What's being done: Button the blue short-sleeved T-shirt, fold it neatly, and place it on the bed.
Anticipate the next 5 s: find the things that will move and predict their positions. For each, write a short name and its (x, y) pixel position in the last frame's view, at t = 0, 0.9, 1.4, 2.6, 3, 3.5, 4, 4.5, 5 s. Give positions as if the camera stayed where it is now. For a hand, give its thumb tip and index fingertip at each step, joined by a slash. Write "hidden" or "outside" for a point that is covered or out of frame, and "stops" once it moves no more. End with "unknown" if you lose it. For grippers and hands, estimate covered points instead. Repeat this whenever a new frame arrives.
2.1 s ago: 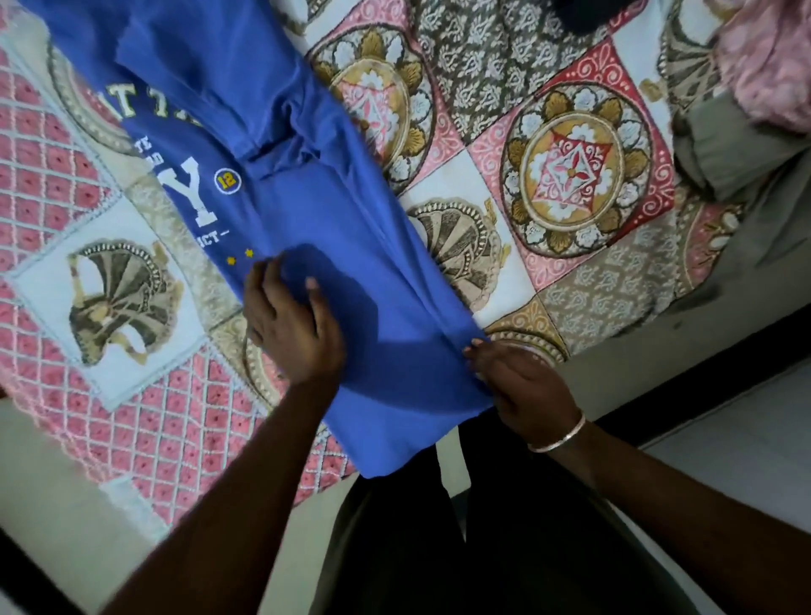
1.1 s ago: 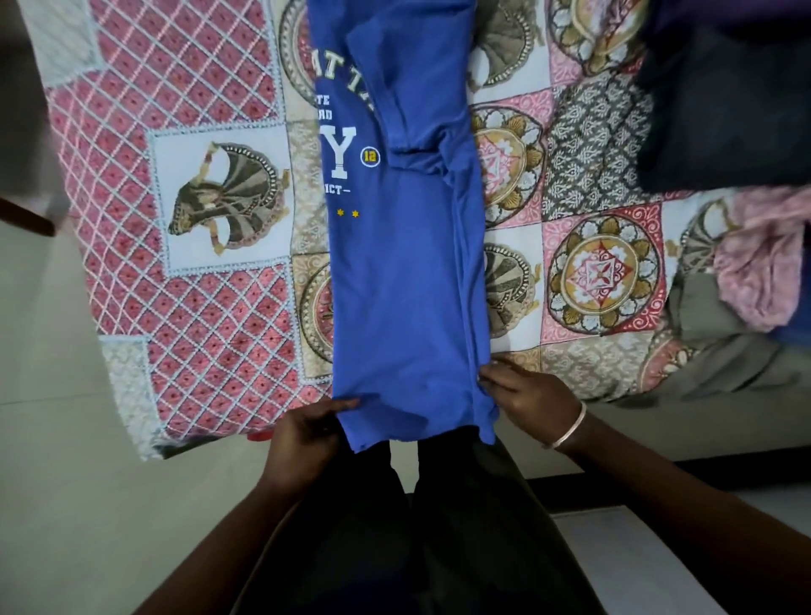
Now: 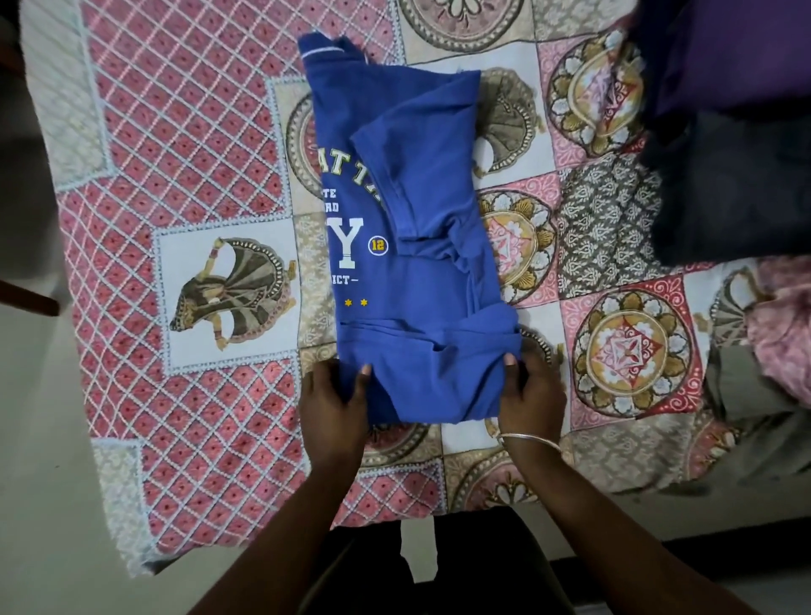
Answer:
blue printed T-shirt: (412, 254) (405, 244) (410, 250) (408, 247) (408, 246) (406, 196) (397, 190) (404, 187) (398, 184)
left hand: (362, 363)/(348, 373) (336, 310)/(355, 327) (386, 350)/(370, 320) (324, 390)/(324, 391) (353, 390)/(335, 385) (361, 284)/(350, 269) (307, 190)/(313, 205) (357, 182)/(349, 192) (324, 251)/(321, 283)
right hand: (514, 354)/(510, 355) (489, 305)/(497, 303) (469, 328)/(483, 308) (485, 404)/(495, 379) (494, 365)/(515, 352) (490, 273)/(503, 265) (496, 217)/(492, 209) (480, 173)/(486, 204) (469, 205)/(490, 226)

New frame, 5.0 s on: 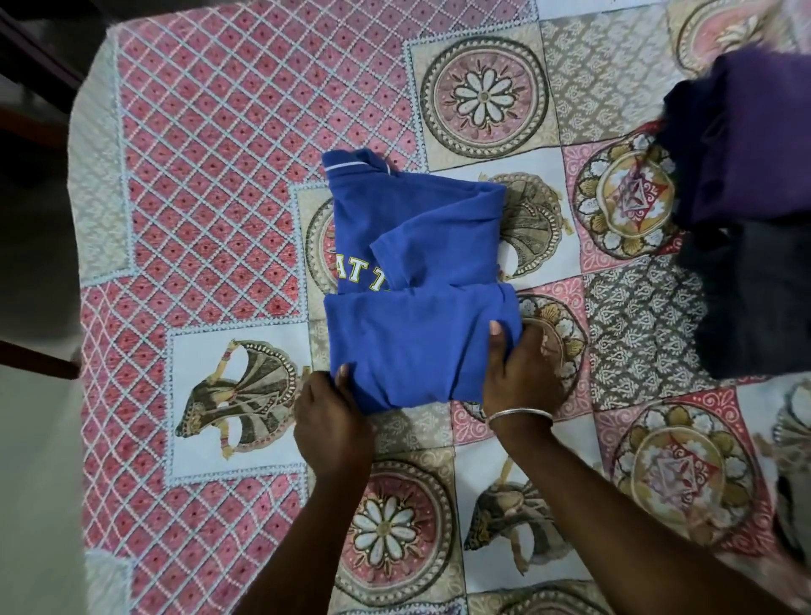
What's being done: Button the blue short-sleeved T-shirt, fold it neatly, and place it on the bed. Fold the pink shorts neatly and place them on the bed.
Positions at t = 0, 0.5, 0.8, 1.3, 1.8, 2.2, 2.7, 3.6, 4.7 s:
blue printed T-shirt: (421, 292) (419, 299) (437, 411) (445, 380) (432, 363) (516, 394) outside outside hidden
left hand: (342, 362)/(337, 390) (352, 352)/(349, 383) (367, 475)/(331, 439) (376, 352)/(364, 370) (361, 306)/(356, 324) (431, 318)/(436, 338) (772, 222)/(772, 269) outside unknown
right hand: (498, 323)/(519, 332) (502, 338)/(514, 340) (535, 445)/(526, 430) (560, 329)/(522, 370) (518, 339)/(525, 349) (652, 386)/(635, 385) outside outside unknown

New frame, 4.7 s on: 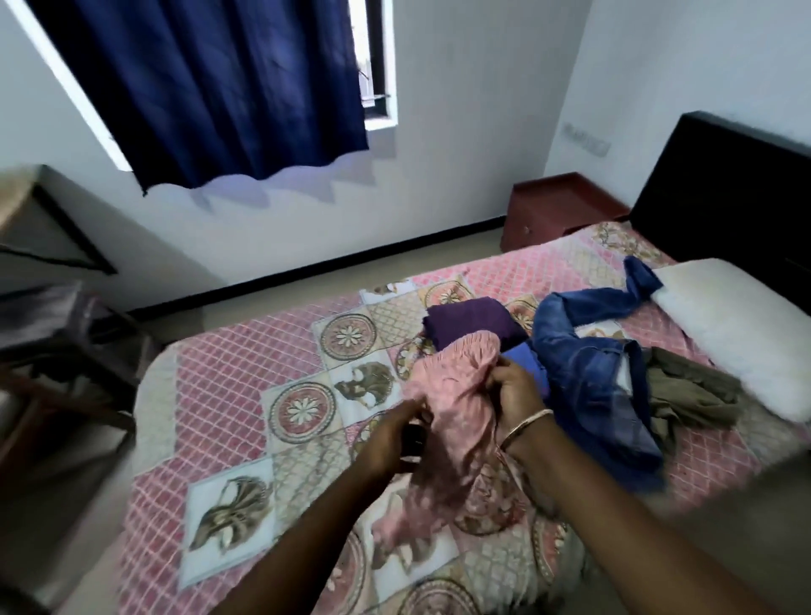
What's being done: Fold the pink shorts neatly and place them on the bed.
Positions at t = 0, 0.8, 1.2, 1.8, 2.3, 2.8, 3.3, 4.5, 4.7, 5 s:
pink patterned shorts: (446, 437) (290, 488) (338, 429) (409, 392) (320, 342) (216, 407) (159, 417) (174, 380) (201, 384) (179, 383)
left hand: (423, 401)/(428, 432) (290, 399)/(276, 329) (287, 337)/(279, 339) (299, 325)/(289, 331) (151, 252)/(138, 252) (135, 252)/(136, 246) (85, 330)/(106, 345) (42, 212)/(24, 244) (109, 260)/(30, 214) (119, 289)/(89, 132)
right hand: (481, 389)/(466, 362) (320, 386)/(308, 367) (363, 347)/(362, 335) (422, 282)/(444, 262) (409, 240)/(410, 235) (171, 343)/(164, 267) (178, 221)/(173, 240) (163, 280)/(203, 271) (182, 251)/(193, 234) (253, 243)/(239, 233)

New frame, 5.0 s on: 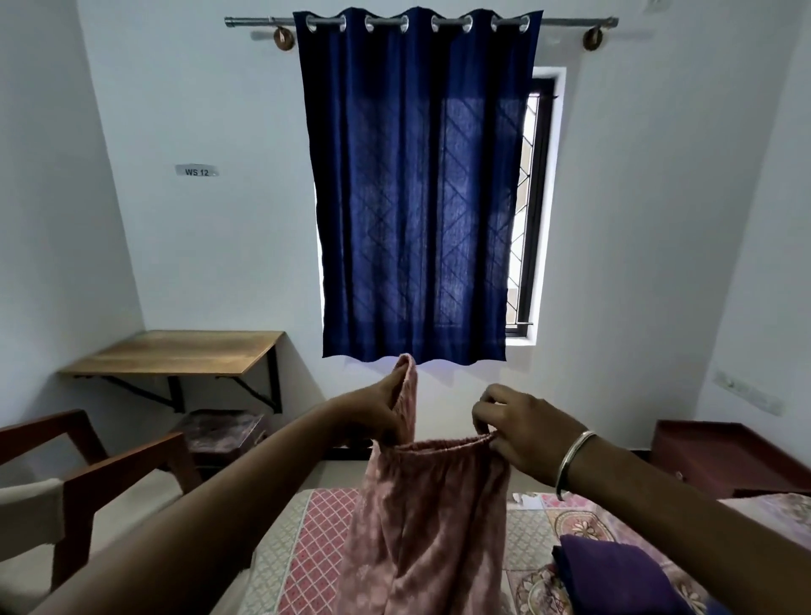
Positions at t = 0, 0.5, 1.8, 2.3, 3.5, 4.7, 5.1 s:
pink patterned shorts: (424, 520) (441, 540) (416, 566) (420, 463) outside outside outside
left hand: (394, 442)/(407, 351) (401, 481)/(472, 434) (400, 458)/(390, 466) (385, 405)/(387, 405) outside/(381, 602) outside outside
right hand: (487, 434)/(479, 426) (467, 427)/(473, 418) (467, 486)/(463, 480) (455, 418)/(456, 405) (437, 606)/(441, 605) outside outside

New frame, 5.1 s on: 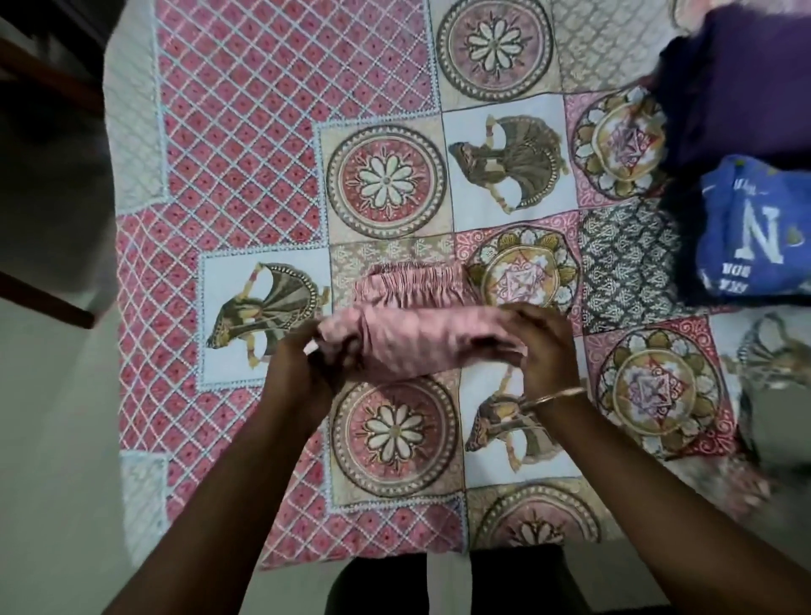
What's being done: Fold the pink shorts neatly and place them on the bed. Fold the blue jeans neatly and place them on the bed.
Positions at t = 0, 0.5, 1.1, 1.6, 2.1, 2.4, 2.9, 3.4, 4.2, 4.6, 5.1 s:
pink patterned shorts: (416, 327) (410, 303) (500, 308) outside outside outside outside stops
left hand: (327, 327)/(343, 330) (375, 277)/(361, 291) (444, 268)/(444, 285) outside/(792, 164) outside/(765, 171) outside outside outside unknown
right hand: (495, 311)/(490, 309) (459, 274)/(468, 273) (553, 272)/(541, 265) outside outside outside outside outside unknown

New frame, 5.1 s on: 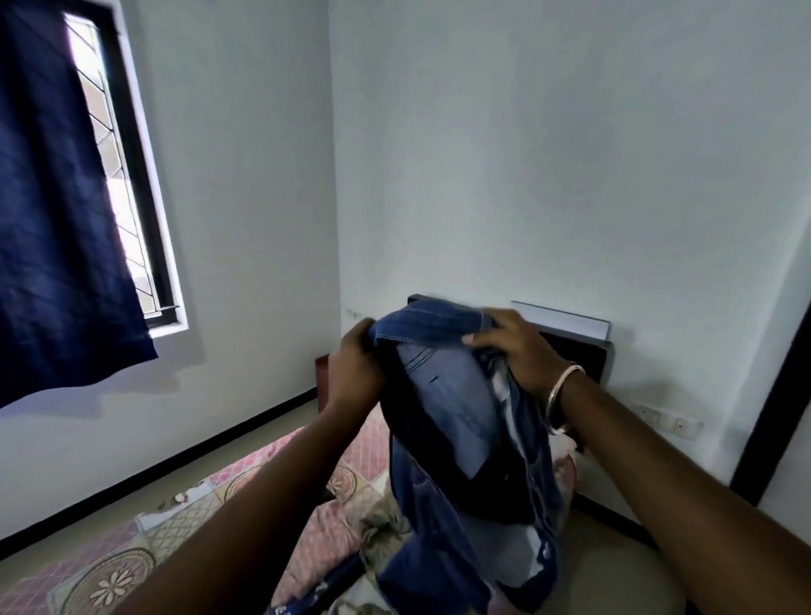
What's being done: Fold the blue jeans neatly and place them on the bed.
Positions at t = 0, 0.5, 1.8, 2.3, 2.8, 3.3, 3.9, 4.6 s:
blue jeans: (463, 457) (375, 467) (377, 490) (408, 402) (385, 372) (408, 383) (237, 401) outside
left hand: (381, 343)/(389, 345) (401, 324)/(429, 311) (334, 420)/(326, 437) (289, 310)/(288, 321) (243, 261)/(282, 255) (287, 210)/(294, 231) outside unknown
right hand: (457, 339)/(448, 326) (419, 361)/(387, 307) (400, 344)/(397, 349) (494, 238)/(498, 249) (456, 194)/(468, 205) (393, 249)/(401, 249) (315, 246)/(340, 262) outside

